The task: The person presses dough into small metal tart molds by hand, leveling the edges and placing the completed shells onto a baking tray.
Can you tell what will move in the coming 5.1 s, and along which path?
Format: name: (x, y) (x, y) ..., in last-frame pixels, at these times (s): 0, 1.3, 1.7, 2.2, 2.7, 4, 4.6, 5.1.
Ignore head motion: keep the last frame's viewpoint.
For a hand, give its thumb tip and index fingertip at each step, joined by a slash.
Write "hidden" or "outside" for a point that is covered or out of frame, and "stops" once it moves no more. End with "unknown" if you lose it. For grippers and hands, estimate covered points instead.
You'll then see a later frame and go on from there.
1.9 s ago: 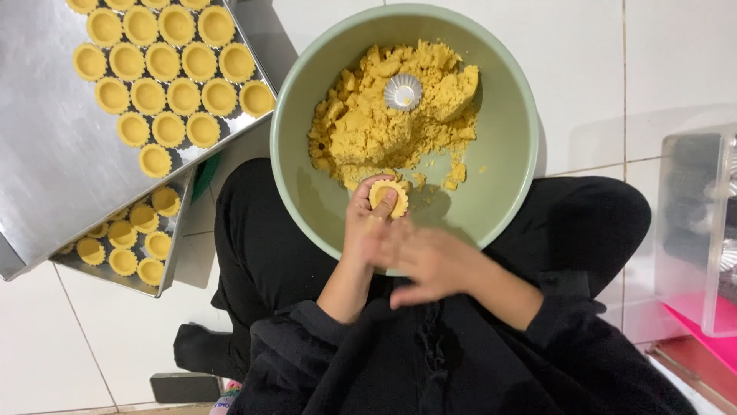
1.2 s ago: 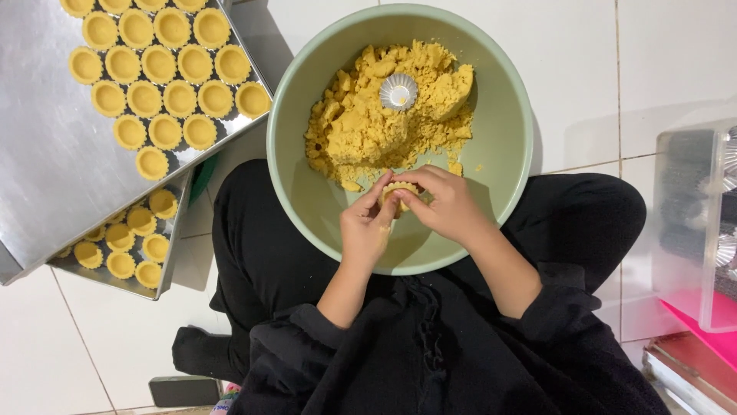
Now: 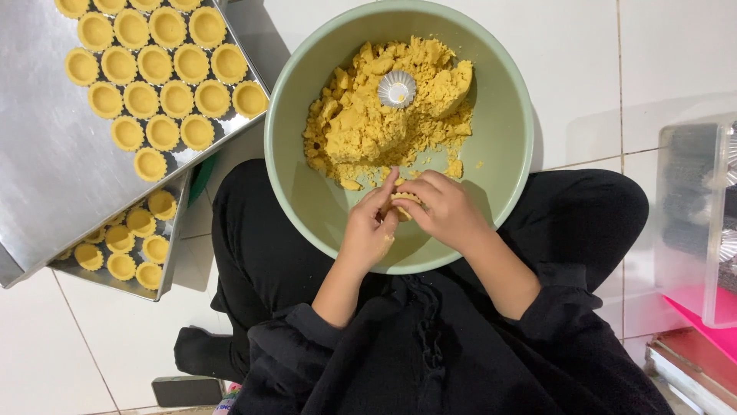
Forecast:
fluted tart mold lined with dough: (404, 205) (404, 208) (405, 211) (394, 209) hidden (410, 219) (412, 233) (412, 226)
left hand: (391, 212)/(393, 172) (395, 217)/(399, 177) (398, 219)/(403, 178) (395, 201)/(396, 187) (381, 180)/(412, 163) (369, 182)/(414, 169) (374, 193)/(411, 164) (374, 199)/(402, 166)
right hand: (398, 200)/(400, 190) (399, 204)/(399, 195) (396, 209)/(398, 198) (395, 234)/(385, 174) (387, 283)/(368, 209) (430, 193)/(383, 182) (416, 285)/(397, 163) (470, 257)/(382, 191)

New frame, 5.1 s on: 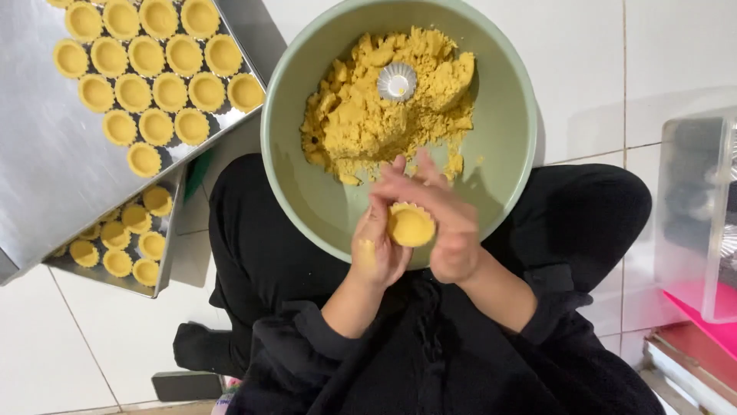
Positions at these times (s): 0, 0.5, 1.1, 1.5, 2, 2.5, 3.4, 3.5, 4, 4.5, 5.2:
fluted tart mold lined with dough: (411, 225) (399, 220) (394, 219) (405, 205) (406, 204) (403, 207) (405, 204) (406, 205) (390, 207) (386, 208) (420, 213)
left hand: (372, 196)/(400, 162) (371, 189)/(396, 160) (345, 185)/(386, 181) (400, 206)/(394, 179) (397, 211)/(398, 171) (391, 212)/(395, 171) (392, 210)/(402, 168) (397, 212)/(403, 168) (391, 203)/(394, 181) (356, 178)/(404, 158) (388, 172)/(421, 144)
right hand: (471, 260)/(380, 190) (446, 240)/(369, 189) (383, 211)/(382, 196) (402, 194)/(398, 181) (397, 198)/(398, 187) (397, 200)/(396, 189) (397, 197)/(398, 186) (398, 198)/(397, 186) (389, 244)/(383, 171) (452, 246)/(448, 164) (458, 253)/(465, 138)

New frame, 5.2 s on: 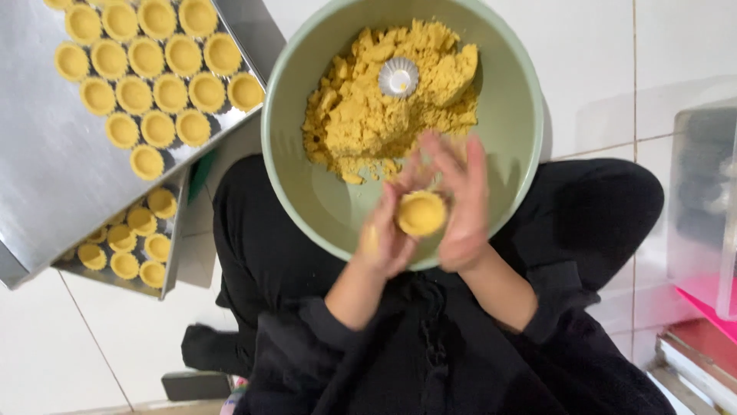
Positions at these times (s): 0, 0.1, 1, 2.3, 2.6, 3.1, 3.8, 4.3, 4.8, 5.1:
fluted tart mold lined with dough: (421, 213) (419, 217) (429, 226) (406, 221) (402, 217) (400, 217) (401, 223) (401, 221) (411, 225) (361, 219)
left hand: (388, 172)/(423, 142) (405, 181)/(425, 154) (405, 190)/(452, 172) (364, 184)/(416, 192) (359, 189)/(408, 195) (351, 178)/(419, 190) (360, 185)/(409, 200) (364, 179)/(423, 197) (381, 197)/(410, 179) (320, 182)/(370, 179)
right hand: (460, 255)/(466, 136) (434, 249)/(387, 159) (411, 258)/(387, 173) (395, 207)/(397, 198) (397, 203)/(394, 185) (386, 222)/(441, 153) (392, 208)/(390, 199) (393, 218)/(400, 179) (440, 241)/(390, 181) (487, 162)/(428, 134)

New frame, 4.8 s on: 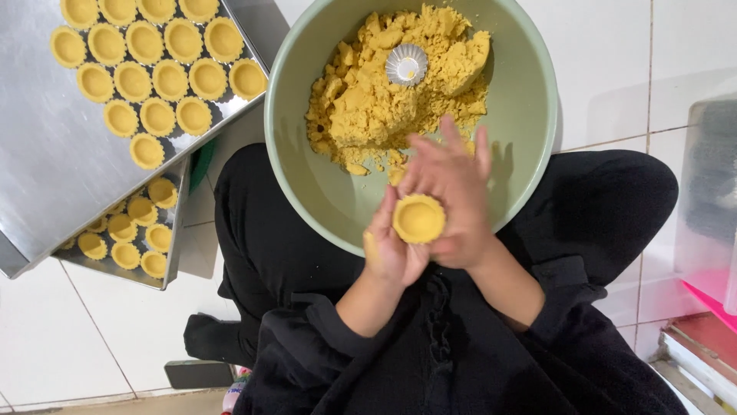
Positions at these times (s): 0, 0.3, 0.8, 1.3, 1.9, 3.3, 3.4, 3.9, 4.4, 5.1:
fluted tart mold lined with dough: (418, 219) (368, 212) outside outside (28, 15) stops
ball of yellow dough: hidden hidden hidden hidden hidden hidden hidden (423, 206) (424, 180) (414, 198)
left hand: (388, 190)/(417, 172) (325, 174)/(376, 171) outside outside outside (314, 155)/(315, 140) (325, 160)/(325, 144) (430, 165)/(421, 183) (377, 179)/(373, 147) (364, 167)/(357, 169)
right hand: (453, 238)/(399, 174) (500, 155)/(437, 125) (388, 184)/(380, 182) (369, 176)/(370, 180) (384, 188)/(379, 182) (451, 196)/(458, 190) (430, 212)/(435, 212) (473, 190)/(432, 160) (395, 173)/(413, 183) (410, 207)/(400, 172)

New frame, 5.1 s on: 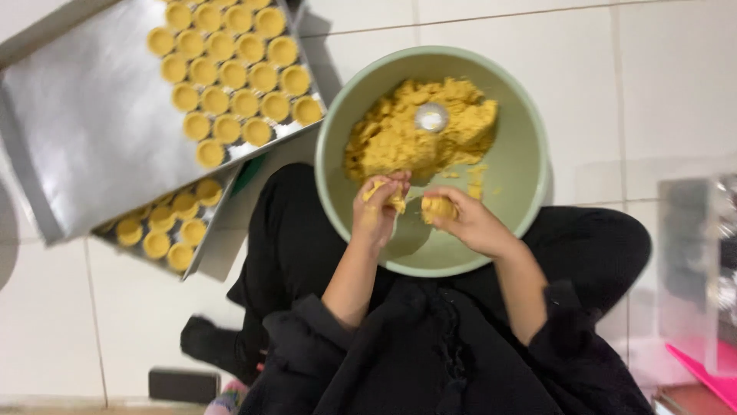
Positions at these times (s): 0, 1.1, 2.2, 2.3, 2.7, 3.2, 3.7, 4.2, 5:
fluted metal tart mold: hidden hidden (427, 193) (422, 186) (414, 190) (411, 206) (421, 210) (422, 213) (426, 215)
ball of yellow dough: (436, 209) (408, 229) (430, 217) (430, 217) (441, 207) (454, 194) (422, 206) stops
left hand: (397, 182)/(391, 183) (394, 189)/(427, 176) (401, 174)/(405, 178) (410, 173)/(415, 175) (377, 185)/(384, 177) (407, 201)/(409, 190) (433, 218)/(423, 188) (418, 214)/(413, 199) (420, 213)/(416, 201)
right hand: (430, 218)/(426, 189) (397, 253)/(405, 186) (436, 185)/(433, 188) (431, 197)/(428, 190) (418, 193)/(443, 210) (446, 207)/(454, 175) (436, 217)/(433, 181) (428, 208)/(426, 190) (432, 210)/(429, 195)

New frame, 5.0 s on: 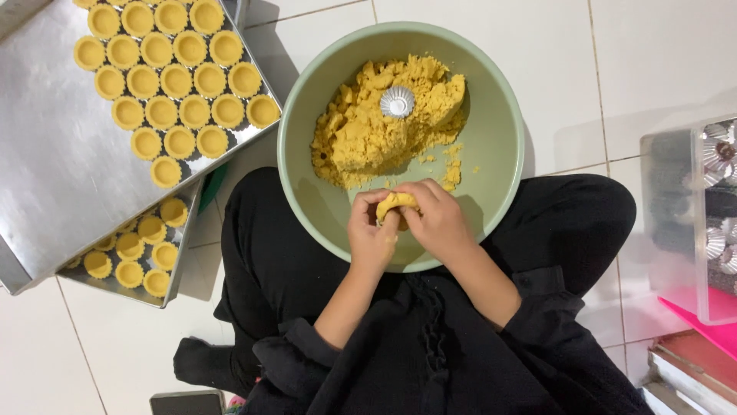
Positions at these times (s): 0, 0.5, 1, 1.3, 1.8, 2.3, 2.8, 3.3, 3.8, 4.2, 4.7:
fluted metal tart mold: (397, 210) (397, 208) (396, 208) (397, 208) (399, 210) (396, 206) (400, 210) (382, 200) (380, 204) (391, 202) (392, 202)
ball of yellow dough: (397, 204) (397, 201) (396, 201) (397, 201) (399, 205) (396, 200) (400, 203) (381, 195) (377, 203) (386, 201) (390, 201)
left hand: (392, 209)/(385, 197) (387, 207)/(376, 181) (396, 205)/(380, 198) (393, 205)/(386, 192) (399, 211)/(391, 193) (395, 207)/(393, 189) (394, 214)/(395, 195) (389, 198)/(383, 178) (390, 191)/(389, 180) (396, 197)/(392, 181) (404, 195)/(396, 183)
right hand: (403, 203)/(397, 189) (403, 200)/(405, 186) (404, 198)/(400, 185) (403, 200)/(399, 188) (402, 201)/(400, 192) (407, 199)/(405, 188) (401, 202)/(399, 191) (388, 296)/(364, 230) (393, 268)/(390, 215) (393, 243)/(381, 178) (397, 245)/(393, 168)

